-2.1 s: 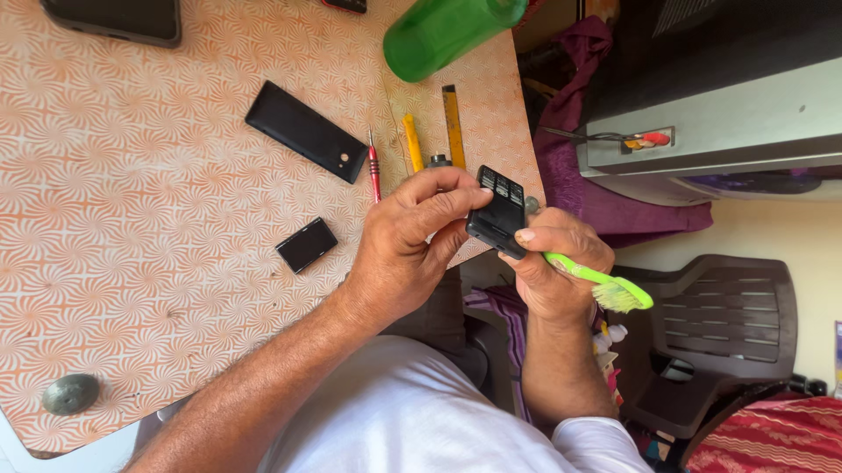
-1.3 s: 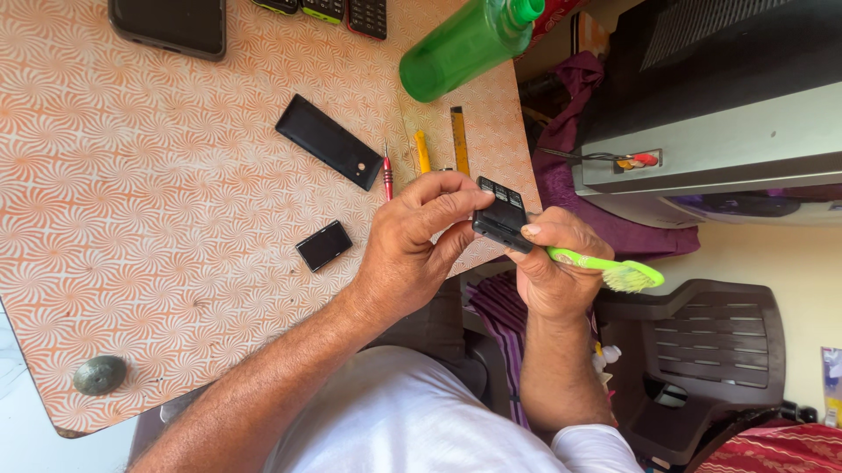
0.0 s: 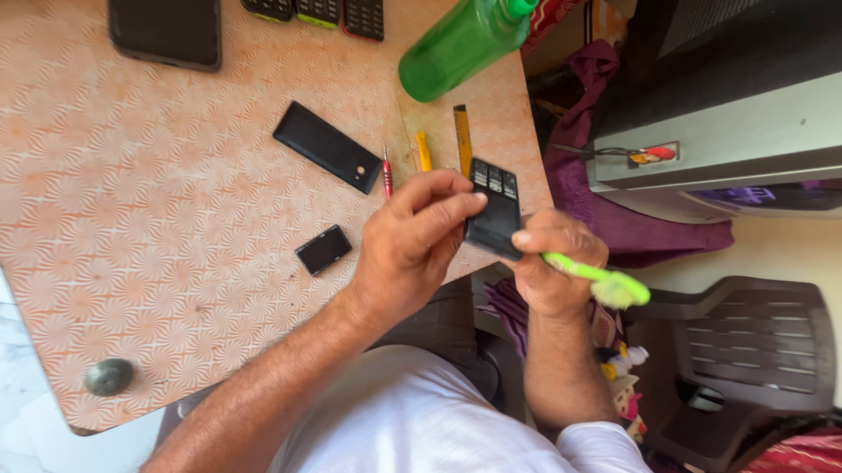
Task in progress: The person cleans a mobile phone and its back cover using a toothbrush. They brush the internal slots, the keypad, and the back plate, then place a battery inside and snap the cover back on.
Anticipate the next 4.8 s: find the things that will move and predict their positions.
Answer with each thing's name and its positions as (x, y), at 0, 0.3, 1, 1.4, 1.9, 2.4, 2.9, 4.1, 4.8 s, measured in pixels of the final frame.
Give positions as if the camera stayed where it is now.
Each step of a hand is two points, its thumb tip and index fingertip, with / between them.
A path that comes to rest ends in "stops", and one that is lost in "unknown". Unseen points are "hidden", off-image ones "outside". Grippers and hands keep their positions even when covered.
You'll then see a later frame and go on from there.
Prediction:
black keypad phone without back cover: (493, 210) (490, 189) (376, 212) (327, 211) (323, 207) (320, 205) (312, 196) (311, 206) (315, 208)
lime green toothbrush: (580, 269) (558, 284) (467, 207) (424, 211) (410, 207) (406, 204) (398, 200) (395, 205) (397, 210)
left hand: (465, 221)/(478, 195) (436, 247)/(471, 208) (376, 218)/(393, 168) (340, 204)/(342, 168) (345, 207)/(338, 165) (342, 204)/(333, 164) (333, 196)/(326, 156) (335, 203)/(327, 166) (339, 208)/(332, 170)
right hand: (515, 267)/(522, 242) (499, 272)/(511, 252) (465, 227)/(453, 181) (436, 222)/(432, 202) (427, 215)/(411, 198) (421, 217)/(406, 197) (417, 208)/(400, 194) (417, 214)/(397, 197) (413, 215)/(395, 201)

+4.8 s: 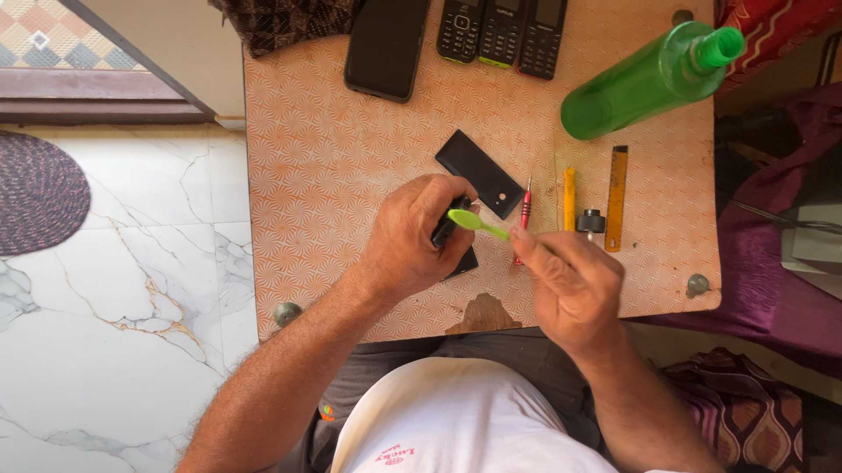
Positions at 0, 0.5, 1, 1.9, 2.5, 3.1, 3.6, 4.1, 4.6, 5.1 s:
lime green toothbrush: (514, 239) (521, 234) (505, 236) (490, 226) (489, 225) (487, 232) (517, 218) (508, 237) stops
left hand: (467, 225)/(467, 194) (465, 222)/(463, 195) (466, 219)/(463, 193) (457, 211)/(460, 187) (457, 217)/(459, 188) (458, 218)/(463, 192) (461, 212)/(459, 192) (450, 219)/(457, 191) stops
right hand: (530, 246)/(512, 231) (528, 246)/(522, 227) (512, 253)/(506, 233) (497, 259)/(493, 225) (490, 249)/(487, 223) (492, 251)/(486, 226) (518, 244)/(517, 217) (519, 258)/(508, 236) (516, 260)/(505, 235) (524, 253)/(509, 232)

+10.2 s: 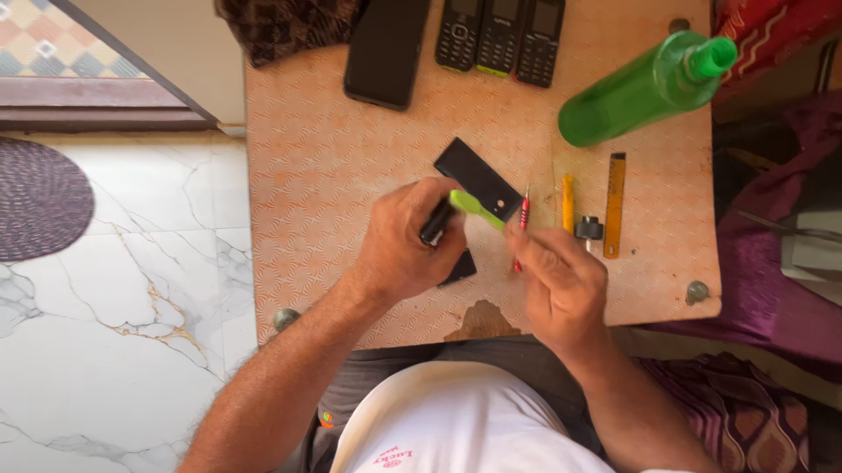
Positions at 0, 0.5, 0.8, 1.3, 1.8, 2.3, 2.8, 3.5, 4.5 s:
black keypad phone without back cover: (438, 219) (421, 223) (413, 223) (412, 223) (413, 227) (405, 236) (406, 249) (406, 257) (408, 263)
lime green toothbrush: (508, 230) (462, 220) (453, 213) (455, 240) (487, 201) (497, 216) (494, 237) (495, 239) (493, 230)
left hand: (456, 215)/(458, 194) (358, 159)/(453, 158) (344, 153)/(448, 165) (338, 133)/(453, 166) (350, 136)/(458, 180) (423, 156)/(444, 199) (440, 175)/(443, 212) (449, 193)/(450, 229) (456, 198)/(450, 231)
right hand: (522, 253)/(506, 230) (479, 239)/(459, 212) (465, 232)/(445, 208) (464, 256)/(449, 244) (509, 212)/(485, 193) (524, 228)/(496, 215) (529, 245)/(493, 239) (510, 252)/(498, 246) (512, 242)/(502, 241)

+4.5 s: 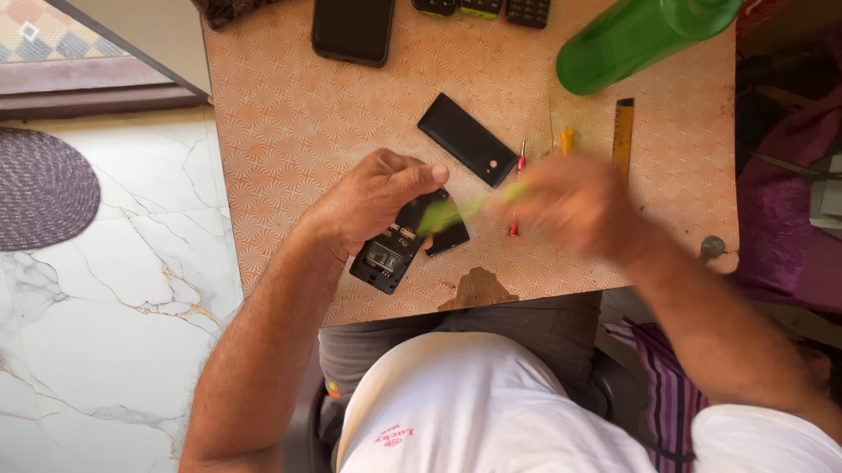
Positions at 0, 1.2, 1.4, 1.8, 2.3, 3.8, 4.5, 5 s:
black keypad phone without back cover: (399, 240) (400, 231) (399, 230) (401, 231) (402, 226) (400, 206) (396, 198) (398, 207)
lime green toothbrush: (489, 202) (530, 179) (523, 172) (506, 172) (478, 214) (457, 204) (451, 221) (468, 175)
left hand: (446, 168)/(443, 205) (436, 156)/(444, 192) (435, 153)/(443, 186) (439, 154)/(446, 190) (437, 152)/(445, 189) (339, 93)/(439, 161) (330, 92)/(427, 149) (342, 96)/(440, 159)
right hand: (510, 214)/(499, 213) (561, 184)/(535, 185) (549, 180)/(526, 177) (504, 187)/(490, 184) (488, 233)/(480, 233) (475, 222)/(456, 210) (476, 228)/(446, 217) (478, 189)/(477, 187)

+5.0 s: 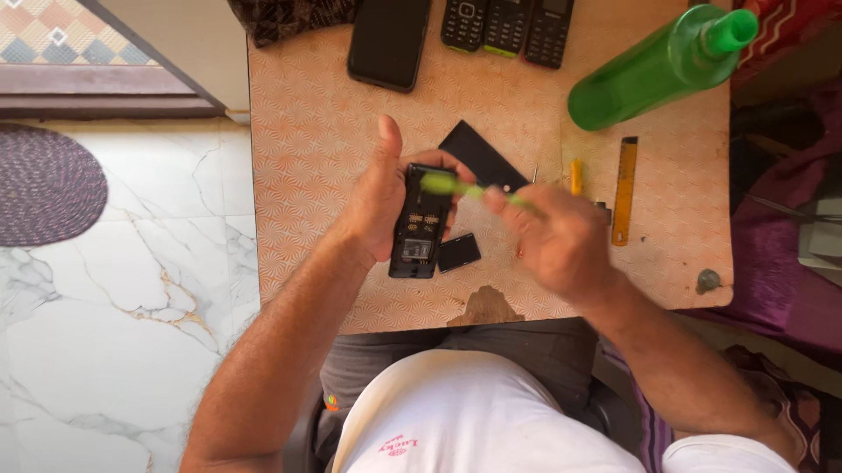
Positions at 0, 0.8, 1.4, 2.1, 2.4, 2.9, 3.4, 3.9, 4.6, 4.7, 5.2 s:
black keypad phone without back cover: (422, 221) (425, 224) (420, 224) (419, 216) (420, 223) (423, 220) (403, 162) (441, 206) (453, 222) stops
lime green toothbrush: (491, 194) (468, 227) (450, 248) (468, 273) (479, 258) (516, 180) (414, 222) (546, 177) (515, 187) (534, 184) (537, 185)
left hand: (379, 117)/(463, 179) (394, 123)/(484, 186) (434, 134)/(478, 179) (414, 126)/(469, 166) (413, 130)/(473, 169) (411, 134)/(459, 165) (432, 169)/(421, 127) (462, 186)/(479, 145) (484, 208)/(497, 170) stops
right hand: (500, 208)/(499, 206) (482, 245)/(468, 230) (467, 259)/(448, 253) (483, 286)/(464, 275) (508, 257)/(480, 253) (544, 189)/(518, 173) (417, 228)/(428, 216) (564, 190)/(555, 163) (548, 190)/(524, 179) (548, 188)/(524, 179) (555, 192)/(533, 181)

